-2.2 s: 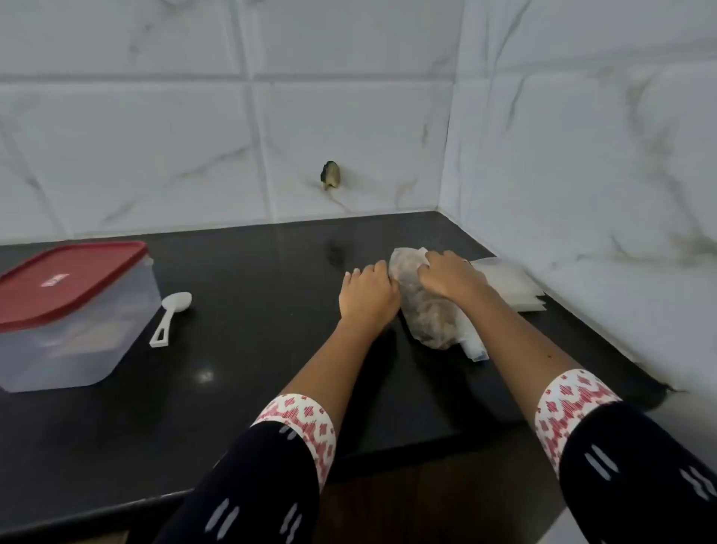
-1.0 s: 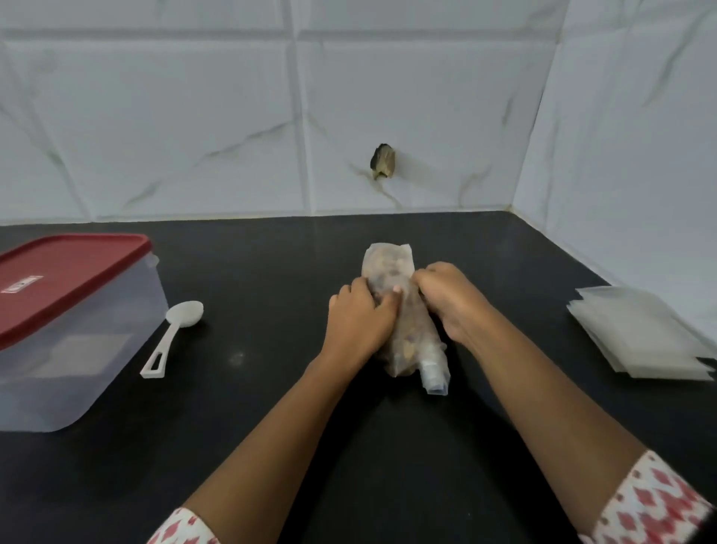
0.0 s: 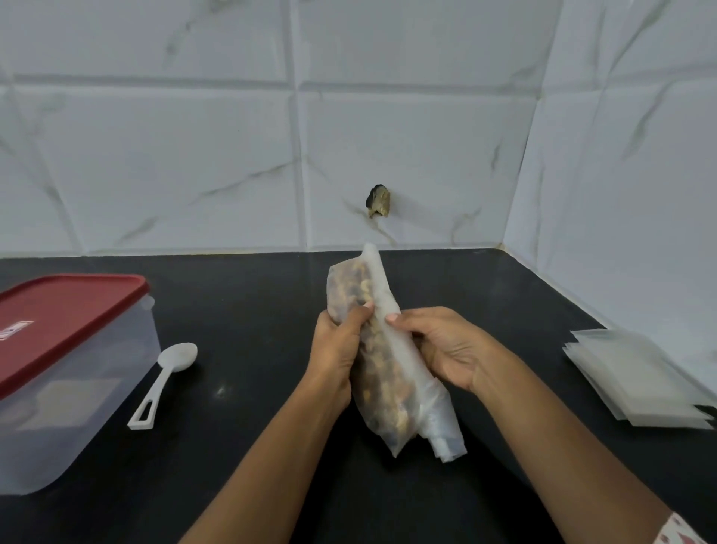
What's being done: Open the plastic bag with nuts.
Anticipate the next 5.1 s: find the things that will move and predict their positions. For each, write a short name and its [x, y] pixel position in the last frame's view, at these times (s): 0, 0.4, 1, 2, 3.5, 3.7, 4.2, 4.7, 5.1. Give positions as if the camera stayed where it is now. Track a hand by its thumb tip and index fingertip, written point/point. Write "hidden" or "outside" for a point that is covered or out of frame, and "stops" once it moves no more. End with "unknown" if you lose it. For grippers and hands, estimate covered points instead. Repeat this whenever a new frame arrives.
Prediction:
large zip bag of nuts: [384, 357] [390, 358] [391, 359] [392, 365] [388, 365] [388, 365] [384, 361] [378, 359] [369, 359]
left hand: [376, 301]/[367, 307] [377, 313]/[374, 317] [377, 322]/[336, 311] [386, 309]/[374, 300] [380, 314]/[367, 309] [367, 328]/[375, 319] [372, 309]/[367, 318] [356, 296]/[372, 301] [341, 326]/[363, 309]
right hand: [384, 323]/[372, 325] [385, 325]/[379, 326] [400, 310]/[395, 318] [395, 322]/[384, 324] [411, 309]/[405, 310] [415, 305]/[405, 301] [413, 300]/[407, 300] [418, 302]/[412, 305] [421, 318]/[405, 299]

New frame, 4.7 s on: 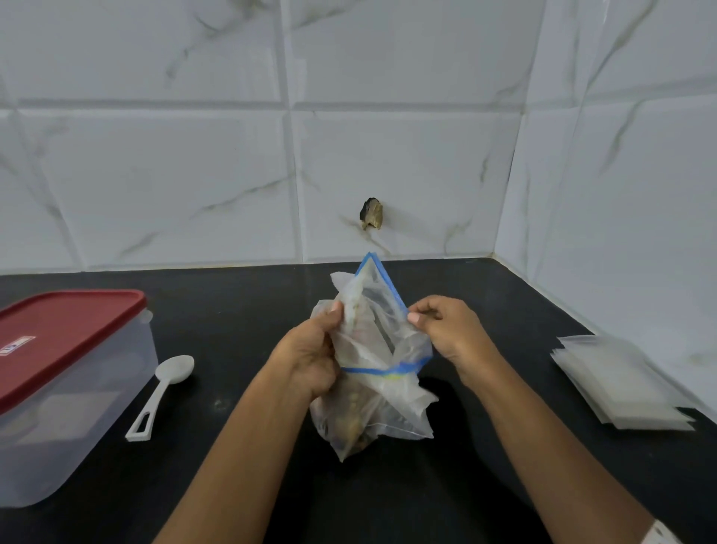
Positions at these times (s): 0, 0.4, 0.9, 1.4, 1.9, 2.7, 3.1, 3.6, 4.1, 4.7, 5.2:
large zip bag of nuts: [371, 368] [362, 368] [368, 371] [361, 351] [381, 350] [383, 320] [385, 333] [396, 348] [400, 368] [399, 383] [405, 391]
left hand: [348, 307]/[364, 311] [334, 337]/[355, 319] [347, 309]/[343, 317] [319, 306]/[328, 311] [352, 292]/[375, 310] [353, 321]/[361, 321] [342, 312]/[376, 317] [349, 302]/[373, 327] [368, 315]/[377, 329] [369, 320]/[378, 337] [363, 312]/[378, 332]
right hand: [409, 311]/[403, 315] [411, 327]/[397, 309] [394, 334]/[385, 323] [412, 321]/[397, 308] [432, 320]/[418, 303] [429, 320]/[419, 310] [436, 337]/[416, 329] [429, 302]/[423, 297] [433, 307]/[431, 323] [418, 301]/[404, 304] [405, 299]/[401, 314]

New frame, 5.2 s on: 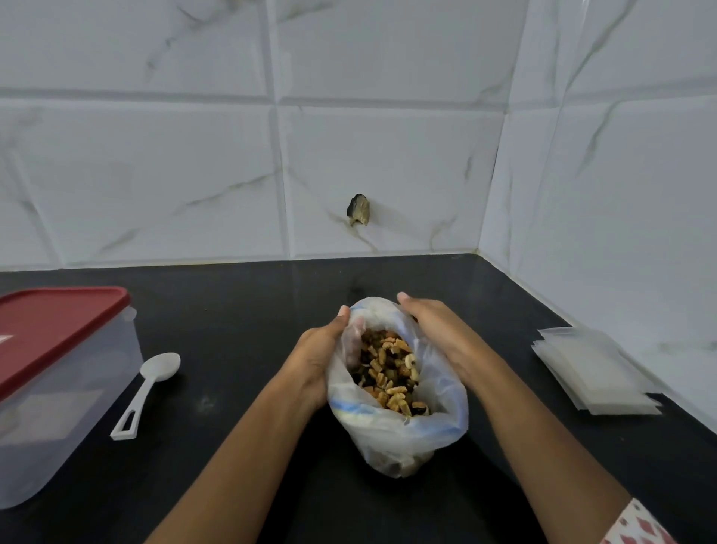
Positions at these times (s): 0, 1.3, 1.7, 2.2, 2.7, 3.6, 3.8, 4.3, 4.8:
large zip bag of nuts: [392, 384] [390, 315] [395, 329] [392, 339] [392, 338] [392, 330] [390, 335] [427, 359] [492, 363]
left hand: [351, 307]/[365, 326] [370, 333]/[352, 318] [363, 331]/[380, 329] [335, 326]/[342, 312] [346, 325]/[352, 305] [370, 287]/[355, 271] [391, 361]/[350, 288] [437, 417]/[383, 305] [516, 423]/[440, 308]
right hand: [392, 294]/[388, 309] [439, 336]/[429, 324] [432, 302]/[419, 322] [433, 331]/[449, 304] [419, 311]/[406, 299] [416, 294]/[407, 285] [407, 297]/[410, 291] [463, 310]/[437, 335] [516, 312]/[494, 317]

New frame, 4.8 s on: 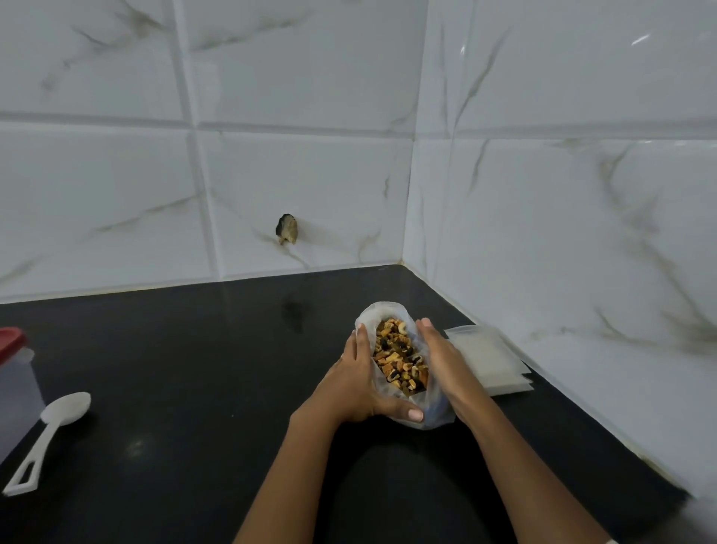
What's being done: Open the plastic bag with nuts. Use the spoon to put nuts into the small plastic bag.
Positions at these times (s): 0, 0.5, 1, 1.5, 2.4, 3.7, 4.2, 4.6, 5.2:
small clear plastic bag: [488, 353] [488, 353] [488, 345] [481, 329] [254, 371] [249, 383] [260, 381] [265, 377] [279, 367]
white plastic spoon: [50, 431] [50, 431] [50, 431] [50, 431] [50, 431] [100, 382] [272, 341] [294, 319] [306, 315]
left hand: [422, 413]/[360, 319] [457, 324]/[436, 301] [501, 360]/[460, 334] [474, 348]/[455, 310] [231, 381]/[230, 365] [85, 410]/[87, 382] [224, 356]/[238, 326] [252, 342]/[261, 342] [278, 332]/[283, 336]
right hand: [421, 317]/[407, 323] [503, 313]/[486, 307] [515, 344]/[502, 327] [514, 332]/[500, 311] [278, 373]/[270, 344] [102, 401]/[97, 385] [281, 348]/[268, 327] [287, 327]/[299, 299] [298, 332]/[310, 310]

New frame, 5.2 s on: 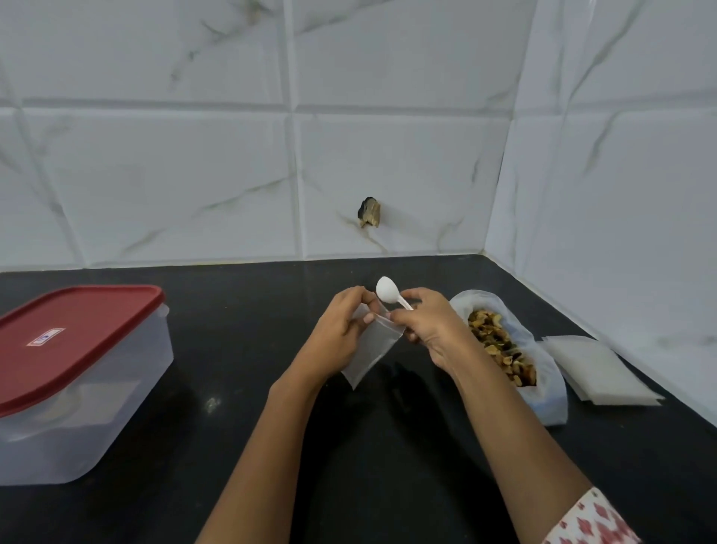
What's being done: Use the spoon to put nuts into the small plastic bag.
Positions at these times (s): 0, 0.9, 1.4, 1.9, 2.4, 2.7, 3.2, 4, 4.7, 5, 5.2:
small clear plastic bag: [372, 345] [377, 338] [377, 334] [418, 337] [449, 332] [450, 334] [454, 336] [455, 335] [448, 327] stops
white plastic spoon: [397, 297] [410, 282] [416, 292] [491, 282] [514, 321] [504, 325] [501, 324] [498, 333] [509, 310] [471, 309] [463, 308]
left hand: [372, 311]/[379, 315] [404, 342]/[395, 308] [408, 347]/[396, 307] [451, 342]/[429, 305] [476, 347]/[454, 303] [479, 347]/[457, 305] [482, 350]/[461, 305] [485, 345]/[460, 303] [482, 343]/[453, 298] [473, 334]/[454, 297] [473, 329]/[461, 300]
right hand: [388, 313]/[398, 293] [374, 310]/[419, 258] [381, 323]/[416, 278] [495, 285]/[491, 271] [525, 327]/[514, 306] [513, 325]/[502, 316] [507, 322]/[500, 319] [501, 324]/[492, 328] [525, 313]/[516, 314] [484, 304]/[475, 302] [480, 309]/[465, 303]

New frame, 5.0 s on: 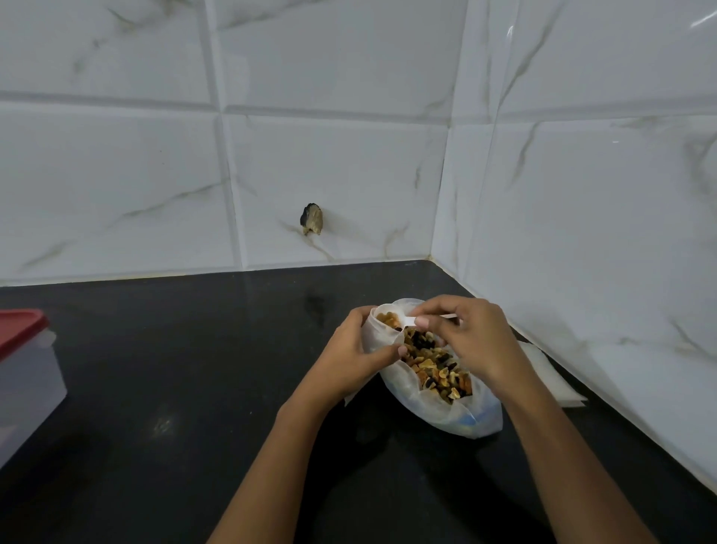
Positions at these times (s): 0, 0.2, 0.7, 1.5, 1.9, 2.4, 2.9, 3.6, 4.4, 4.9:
white plastic spoon: [402, 321] [394, 320] [391, 313] [433, 339] [434, 343] [434, 346] [442, 344] [394, 316] [435, 325] [417, 340]
left hand: [406, 346]/[389, 308] [406, 341]/[393, 311] [406, 336]/[382, 303] [404, 353]/[382, 316] [406, 349]/[384, 312] [409, 351]/[386, 314] [409, 346]/[384, 311] [408, 344]/[385, 312] [401, 352]/[371, 310] [387, 347]/[360, 313]
right hand: [416, 315]/[407, 313] [411, 321]/[397, 314] [409, 319]/[402, 312] [446, 330]/[435, 329] [451, 331]/[436, 336] [447, 341]/[438, 346] [459, 342]/[451, 344] [412, 316]/[400, 310] [451, 315]/[437, 309] [439, 334]/[423, 337]

